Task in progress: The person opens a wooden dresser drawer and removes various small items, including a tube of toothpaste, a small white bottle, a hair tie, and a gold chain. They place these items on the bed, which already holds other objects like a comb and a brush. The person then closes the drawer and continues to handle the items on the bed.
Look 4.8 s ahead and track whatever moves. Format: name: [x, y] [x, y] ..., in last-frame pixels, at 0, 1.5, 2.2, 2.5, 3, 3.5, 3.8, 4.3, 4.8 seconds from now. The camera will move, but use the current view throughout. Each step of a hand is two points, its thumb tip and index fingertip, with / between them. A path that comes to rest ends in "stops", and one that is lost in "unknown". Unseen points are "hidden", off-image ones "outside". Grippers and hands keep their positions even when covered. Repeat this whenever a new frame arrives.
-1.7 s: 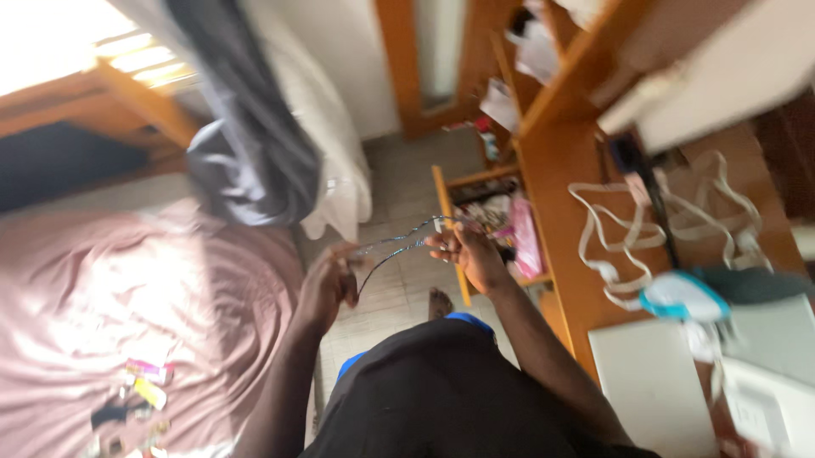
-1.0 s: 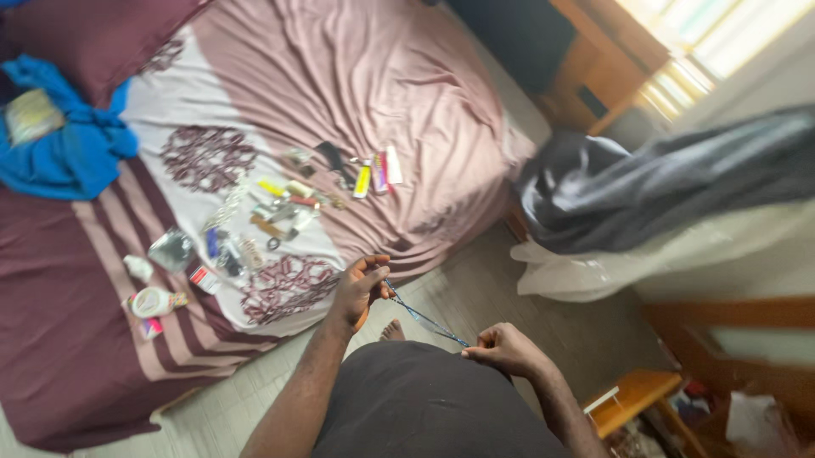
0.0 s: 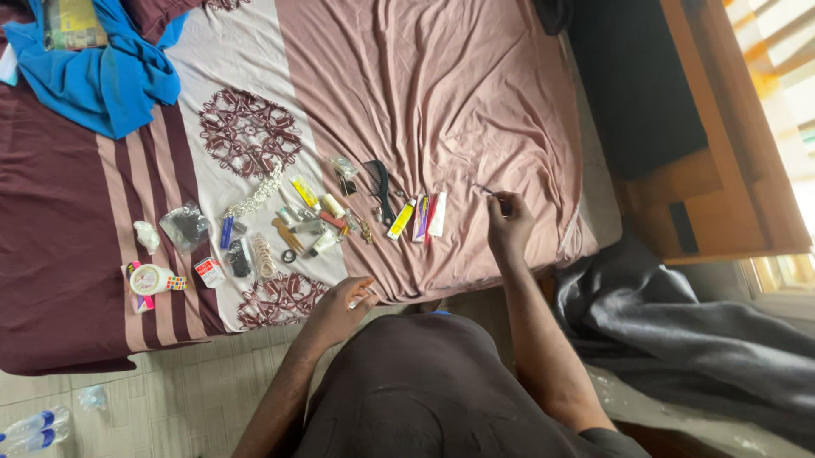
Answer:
dark blue beaded necklace: [484, 191] [518, 197] stops
left hand: [375, 301]/[369, 279] outside/[525, 450] outside outside outside outside outside outside outside
right hand: [491, 201]/[495, 199] outside outside outside outside outside outside outside outside

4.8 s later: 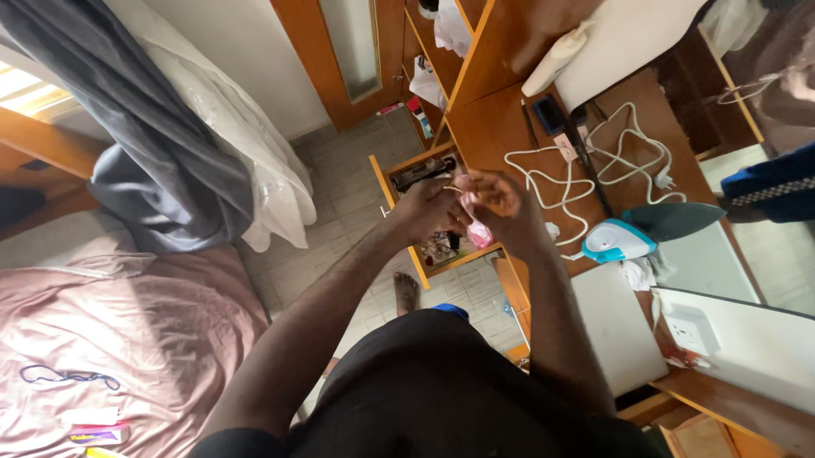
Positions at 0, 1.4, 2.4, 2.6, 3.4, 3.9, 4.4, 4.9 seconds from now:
pale gold beaded necklace: [458, 191] [457, 228] [438, 217] [449, 225] [428, 205] [442, 217] [446, 203] [415, 206]
left hand: [452, 189]/[465, 194] [414, 257]/[421, 257] [399, 219]/[407, 218] [419, 231]/[419, 229] [354, 202]/[373, 209] [418, 207]/[432, 214] [446, 206]/[464, 215] [385, 179]/[398, 160]
right hand: [470, 205]/[472, 175] [516, 195]/[501, 200] [469, 224]/[474, 217] [472, 228]/[471, 215] [498, 201]/[498, 194] [476, 226]/[474, 213] [460, 244]/[458, 210] [448, 236]/[444, 221]

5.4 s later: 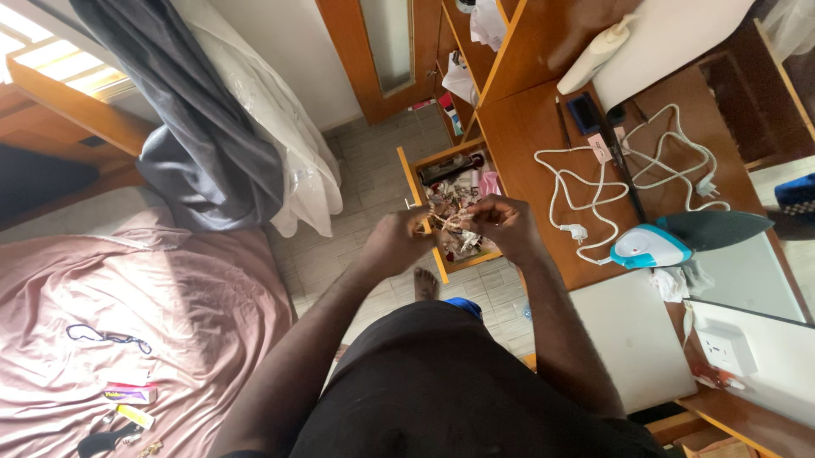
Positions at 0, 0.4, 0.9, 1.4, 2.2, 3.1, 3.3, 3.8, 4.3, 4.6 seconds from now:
pale gold beaded necklace: [448, 221] [446, 220] [457, 213] [487, 215] [381, 251] [250, 352] [234, 355] [193, 374] [118, 360] [118, 360]
left hand: [439, 236]/[436, 207] [447, 233]/[446, 217] [408, 204]/[417, 217] [406, 205]/[411, 210] [351, 287]/[359, 269] outside outside outside outside outside
right hand: [465, 225]/[470, 216] [468, 222]/[462, 212] [504, 199]/[488, 205] [547, 179]/[542, 169] [370, 283]/[354, 237] [194, 353]/[194, 343] [153, 347]/[146, 333] outside [108, 442]/[106, 441] [151, 409]/[149, 406]

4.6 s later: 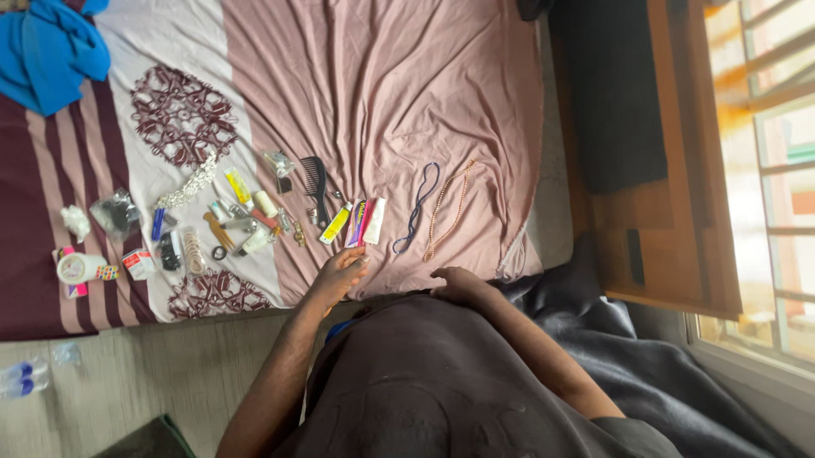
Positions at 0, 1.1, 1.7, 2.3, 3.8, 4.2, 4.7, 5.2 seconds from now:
left hand: [365, 259]/[365, 252] [483, 427]/[516, 424] outside outside outside outside outside outside
right hand: [436, 294]/[435, 275] outside outside outside outside outside outside outside

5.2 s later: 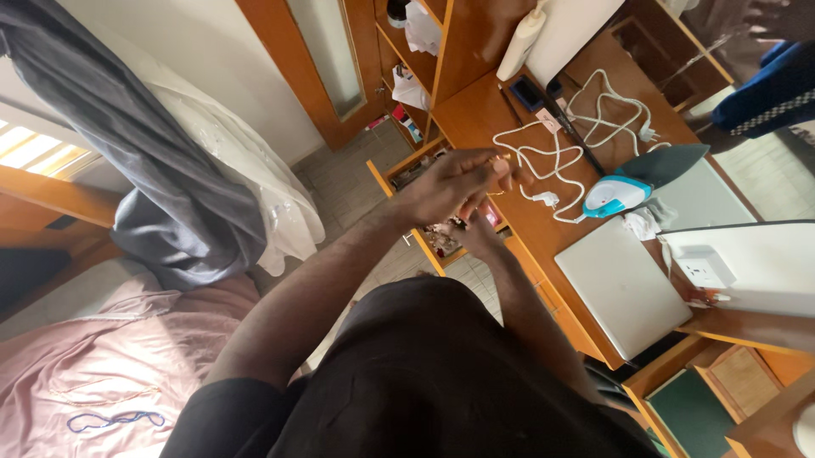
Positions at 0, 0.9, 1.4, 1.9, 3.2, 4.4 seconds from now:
brown and gold beaded necklace: [497, 178] [436, 207] [427, 197] [428, 194] outside outside
left hand: [497, 164]/[511, 181] [453, 233]/[438, 208] [412, 188]/[416, 196] [415, 195]/[423, 201] outside outside
right hand: [444, 227]/[455, 203] [450, 213]/[455, 227] [445, 211]/[446, 209] [451, 199]/[446, 200] outside outside

